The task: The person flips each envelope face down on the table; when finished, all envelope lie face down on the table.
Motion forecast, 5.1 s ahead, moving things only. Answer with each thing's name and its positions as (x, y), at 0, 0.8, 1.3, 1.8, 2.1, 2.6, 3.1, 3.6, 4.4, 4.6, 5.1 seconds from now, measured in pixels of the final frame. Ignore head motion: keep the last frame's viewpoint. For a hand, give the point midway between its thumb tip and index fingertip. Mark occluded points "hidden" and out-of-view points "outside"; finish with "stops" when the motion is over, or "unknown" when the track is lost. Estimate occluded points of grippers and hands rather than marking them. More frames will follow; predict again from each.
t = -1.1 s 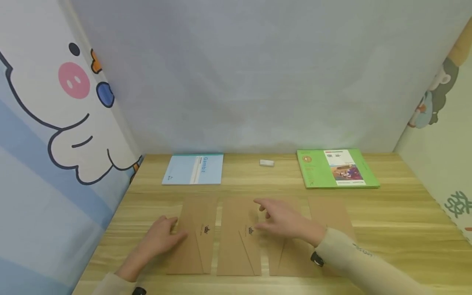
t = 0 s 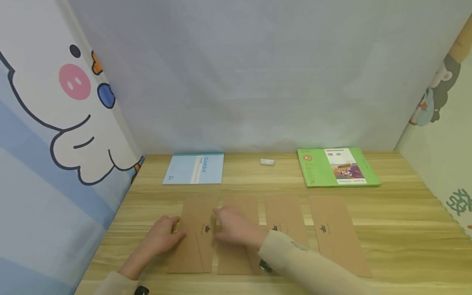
left hand: (183, 221) (183, 227) (183, 219) (184, 218) (182, 218) (180, 215) (179, 213) (181, 208) (188, 206) (191, 207) (198, 210)
right hand: (212, 223) (212, 232) (213, 232) (213, 232) (213, 232) (212, 232) (211, 229) (205, 225) (200, 220) (199, 220) (197, 217)

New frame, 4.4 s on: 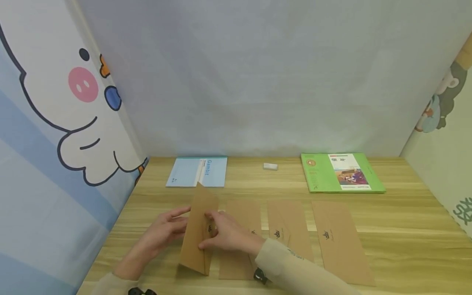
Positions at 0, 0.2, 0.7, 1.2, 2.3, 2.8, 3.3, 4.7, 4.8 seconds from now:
left hand: (191, 209) (194, 210) (201, 213) (201, 214) (199, 217) (190, 221) (182, 222) stops
right hand: (202, 224) (201, 223) (200, 220) (199, 217) (209, 213) (209, 217) (210, 231) (211, 235) (211, 235)

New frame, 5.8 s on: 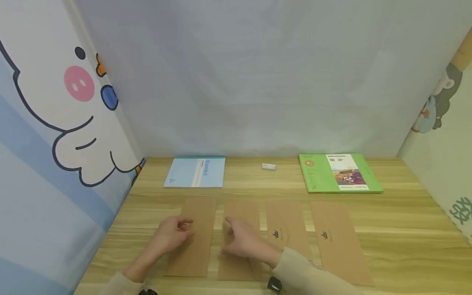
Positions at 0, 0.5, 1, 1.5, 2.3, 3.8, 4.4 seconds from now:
left hand: (194, 223) (208, 226) (219, 230) (218, 237) stops
right hand: (222, 229) (241, 229) (254, 230) (258, 238) (257, 236) (252, 232) (250, 229)

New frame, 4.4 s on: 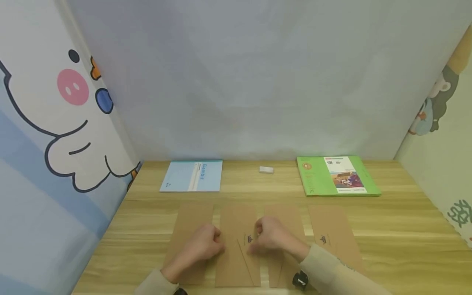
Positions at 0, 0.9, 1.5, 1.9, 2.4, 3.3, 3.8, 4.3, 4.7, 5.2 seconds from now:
brown paper envelope: (238, 244) (237, 242) (238, 242) (238, 241) (238, 240) (237, 234) (240, 233) stops
left hand: (217, 239) (220, 230) (219, 228) (218, 227) (218, 222) (225, 212) (232, 211) (238, 214) (239, 216) (240, 221)
right hand: (248, 234) (250, 234) (252, 235) (252, 238) (246, 232) (239, 232) (238, 228) (239, 224) (239, 222) (240, 218)

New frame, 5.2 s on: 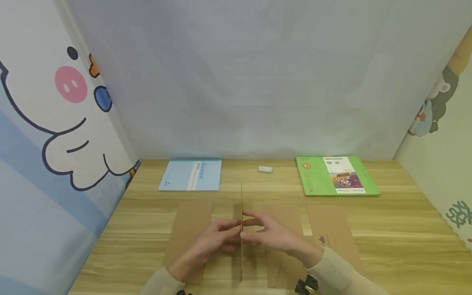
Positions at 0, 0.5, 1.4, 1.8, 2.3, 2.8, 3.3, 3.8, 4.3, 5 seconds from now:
brown paper envelope: (242, 232) (242, 232) (240, 233) (239, 234) (239, 239) stops
left hand: (239, 220) (239, 222) (232, 222) (224, 222) (220, 223) (219, 226) (218, 234) (217, 234) (216, 230) (246, 228)
right hand: (239, 218) (242, 215) (247, 216) (251, 220) (253, 231) (252, 232) (251, 233) (251, 240) (249, 235) (266, 228)

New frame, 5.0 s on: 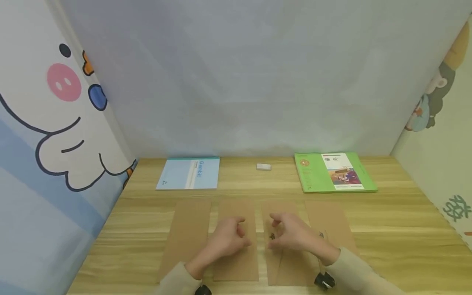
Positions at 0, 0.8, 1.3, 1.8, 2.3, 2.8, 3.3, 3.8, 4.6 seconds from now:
left hand: (245, 226) (261, 239) (261, 247) (260, 246) (259, 246) (259, 247) (269, 237) (275, 227) (274, 220)
right hand: (265, 225) (288, 229) (293, 228) (292, 227) (294, 228) (297, 224) (299, 219) (295, 224) (284, 226)

